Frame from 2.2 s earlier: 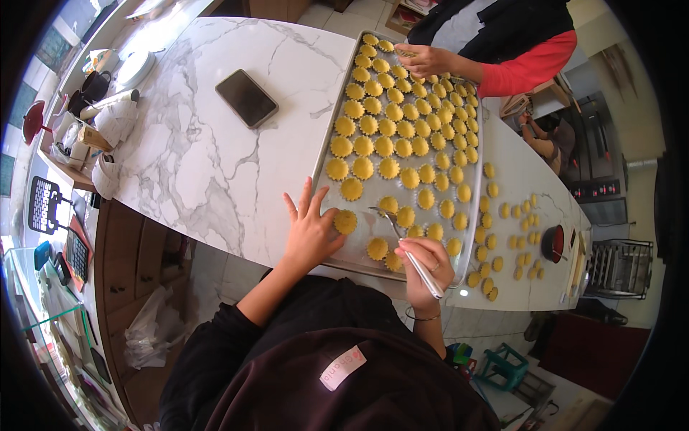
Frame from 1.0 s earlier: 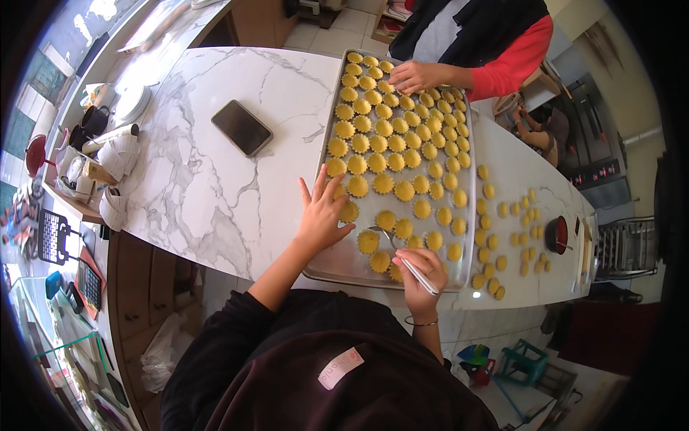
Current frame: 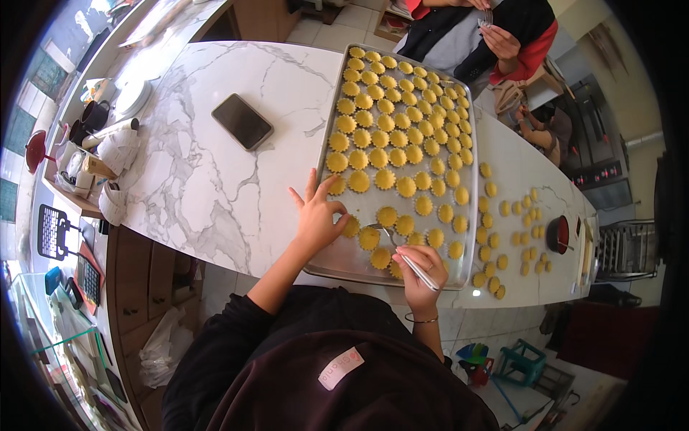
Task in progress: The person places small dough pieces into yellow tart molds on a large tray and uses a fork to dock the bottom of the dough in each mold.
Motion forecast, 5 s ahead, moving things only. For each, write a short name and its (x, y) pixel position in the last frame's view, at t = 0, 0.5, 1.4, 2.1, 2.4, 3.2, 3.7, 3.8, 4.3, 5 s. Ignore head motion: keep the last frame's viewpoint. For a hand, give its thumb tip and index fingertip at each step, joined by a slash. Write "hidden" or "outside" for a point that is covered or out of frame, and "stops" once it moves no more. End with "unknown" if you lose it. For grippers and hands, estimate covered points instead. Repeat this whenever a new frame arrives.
metal fork: (404, 255) (400, 253) (363, 255) (366, 257) (370, 257) (402, 248) (431, 251) (432, 251) (423, 247) (361, 252)
yellow dough-lined tart mold: (349, 226) (348, 226) (348, 226) (348, 226) (348, 227) (348, 225) (377, 228) stops
yellow dough-lined tart mold: (336, 185) (336, 185) (336, 185) (336, 185) (336, 185) (336, 185) (336, 185) (336, 185) (337, 190) (344, 224)
left hand: (344, 219)/(342, 218) (342, 235)/(341, 215) (347, 242)/(344, 219) (347, 241)/(345, 220) (347, 240)/(345, 220) (349, 238)/(345, 219) (371, 235)/(368, 208) (357, 217)/(348, 190) (342, 202)/(329, 186) (344, 240)/(338, 217)
right hand: (394, 257)/(400, 249) (390, 255)/(397, 247) (358, 259)/(356, 249) (359, 260)/(358, 250) (361, 261)/(361, 249) (390, 253)/(392, 242) (421, 249)/(427, 242) (421, 248)/(427, 241) (415, 246)/(421, 239) (357, 257)/(354, 245)

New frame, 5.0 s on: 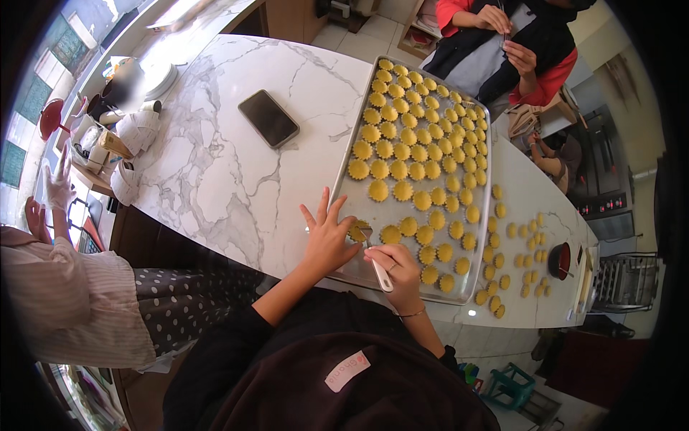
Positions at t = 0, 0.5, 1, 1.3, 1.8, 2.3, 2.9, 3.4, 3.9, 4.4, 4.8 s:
metal fork: (375, 259) (381, 262) (376, 263) (379, 264) (377, 265) (447, 251) (450, 240) (449, 247) (444, 255) (449, 255) (463, 264)
yellow dough-lined tart mold: (358, 231) (359, 231) (359, 231) (360, 232) (362, 231) (374, 236) (381, 252) stops
left hand: (356, 246)/(353, 223) (357, 245)/(353, 224) (357, 246)/(353, 225) (359, 245)/(353, 226) (359, 246)/(355, 225) (375, 247)/(370, 226) (383, 255)/(378, 233) (375, 238)/(371, 221) (365, 237)/(363, 221) (359, 235)/(356, 211) (348, 229)/(344, 207)
right hand: (371, 264)/(369, 251) (371, 266)/(372, 253) (370, 268)/(370, 254) (371, 268)/(371, 256) (373, 271)/(371, 259) (439, 249)/(444, 245) (446, 242)/(448, 235) (443, 247)/(446, 242) (436, 254)/(445, 250) (441, 256)/(449, 251) (459, 263)/(466, 258)

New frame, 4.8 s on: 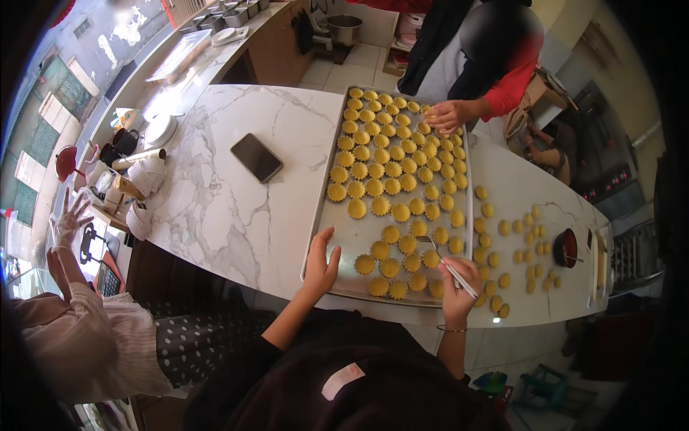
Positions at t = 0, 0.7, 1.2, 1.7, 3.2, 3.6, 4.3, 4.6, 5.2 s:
metal fork: (447, 266) (468, 271) (463, 271) (461, 270) (448, 270) (387, 269) (367, 270) (374, 273) (376, 273)
yellow dough-lined tart mold: (364, 264) (385, 267) (384, 267) (384, 267) (384, 267) hidden hidden hidden hidden
yellow dough-lined tart mold: (356, 209) (356, 209) (356, 209) (356, 209) (366, 229) (357, 247) stops
left hand: (338, 247)/(333, 228) (389, 265)/(378, 239) (356, 239)/(355, 234) (312, 222)/(307, 207) (372, 238)/(363, 202) (358, 262)/(350, 223) stops
right hand: (443, 266)/(448, 259) (461, 273)/(469, 266) (458, 272)/(465, 266) (454, 273)/(460, 268) (443, 271)/(447, 265) (382, 270)/(385, 260) (363, 273)/(360, 263) (369, 276)/(367, 265) (369, 276)/(367, 266)

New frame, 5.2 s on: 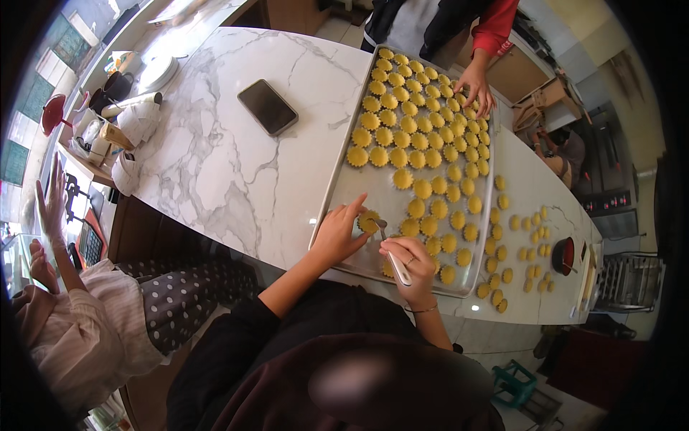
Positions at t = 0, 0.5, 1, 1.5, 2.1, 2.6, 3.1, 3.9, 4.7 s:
metal fork: (391, 253) (383, 256) (454, 254) (458, 255) (465, 258) (440, 251) (397, 236) (394, 241) (402, 244)
yellow dough-lined tart mold: (368, 222) (369, 222) (378, 224) (387, 234) stops
yellow dough-lined tart mold: (403, 179) (403, 179) (403, 179) (403, 179) (404, 181) (381, 209) stops
left hand: (366, 235)/(364, 193) (365, 235)/(364, 194) (371, 239)/(372, 195) (388, 217)/(392, 176) (391, 188)/(425, 158) (371, 226)/(389, 176) (370, 226)/(374, 175) stops
right hand: (382, 255)/(383, 245) (378, 260)/(379, 248) (445, 249)/(453, 244) (452, 252)/(458, 247) (458, 257)/(466, 252) (430, 248)/(438, 241) (390, 238)/(392, 229) (388, 246)/(390, 231) (395, 246)/(398, 235)

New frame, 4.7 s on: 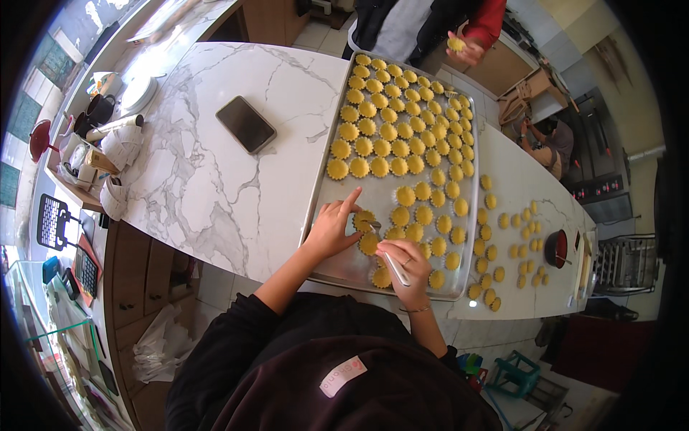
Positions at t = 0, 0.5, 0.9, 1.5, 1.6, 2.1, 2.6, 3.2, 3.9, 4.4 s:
metal fork: (386, 254) (449, 255) (460, 263) (446, 256) (426, 246) (380, 224) (382, 226) (385, 229) (431, 235) (467, 268)
yellow dough-lined tart mold: (364, 221) (380, 220) (359, 230) stops
yellow dough-lined tart mold: (406, 196) (406, 196) (406, 196) (373, 200) (364, 200) (362, 202) (362, 202) (363, 201) (365, 203) hidden
left hand: (357, 234)/(359, 187) (373, 218)/(390, 177) (388, 206)/(414, 170) (367, 213)/(374, 174) (360, 214)/(361, 172) (361, 216)/(354, 170) (362, 216)/(356, 173) (363, 216)/(357, 174) (363, 216)/(360, 173) (401, 201)/(414, 172)
right hand: (379, 256)/(381, 245) (442, 254)/(450, 249) (452, 263)/(460, 257) (439, 254)/(447, 248) (420, 244)/(427, 237) (372, 228)/(375, 217) (374, 229)/(375, 217) (377, 230)/(377, 219) (420, 233)/(425, 226) (460, 268)/(467, 263)

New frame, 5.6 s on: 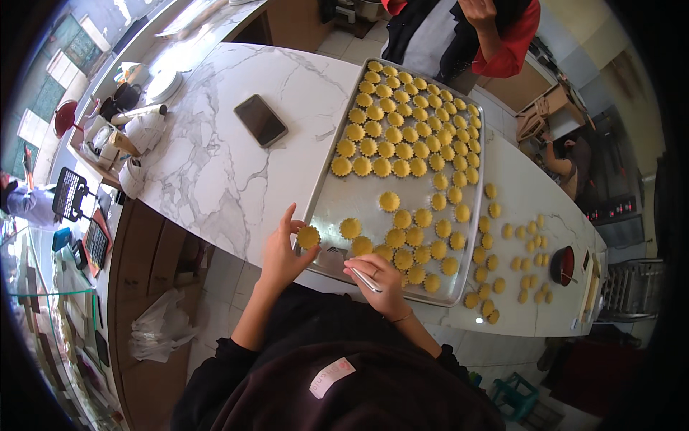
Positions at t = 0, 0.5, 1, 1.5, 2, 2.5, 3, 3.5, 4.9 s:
metal fork: (355, 272) (369, 260) (349, 273) (350, 275) (354, 276) (354, 275) (433, 260) (446, 258) (352, 233)
yellow dough-lined tart mold: (350, 228) (350, 228) (350, 228) (350, 228) (350, 228) (350, 228) (350, 228) (350, 228) (325, 203)
yellow dough-lined tart mold: (308, 236) (328, 248) (328, 248) (329, 248) (330, 248) (330, 248) (351, 252) stops
left hand: (316, 248)/(294, 202) (332, 260)/(313, 216) (332, 260)/(313, 217) (332, 258)/(313, 216) (333, 257)/(315, 216) (332, 257)/(315, 215) (358, 256)/(346, 211) (346, 178)/(334, 140) (338, 223)/(317, 181)
right hand: (349, 273)/(351, 262) (362, 260)/(364, 250) (347, 278)/(339, 267) (349, 279)/(342, 268) (350, 279)/(345, 268) (352, 278)/(347, 268) (423, 257)/(430, 251) (437, 256)/(445, 250) (350, 235)/(344, 225)

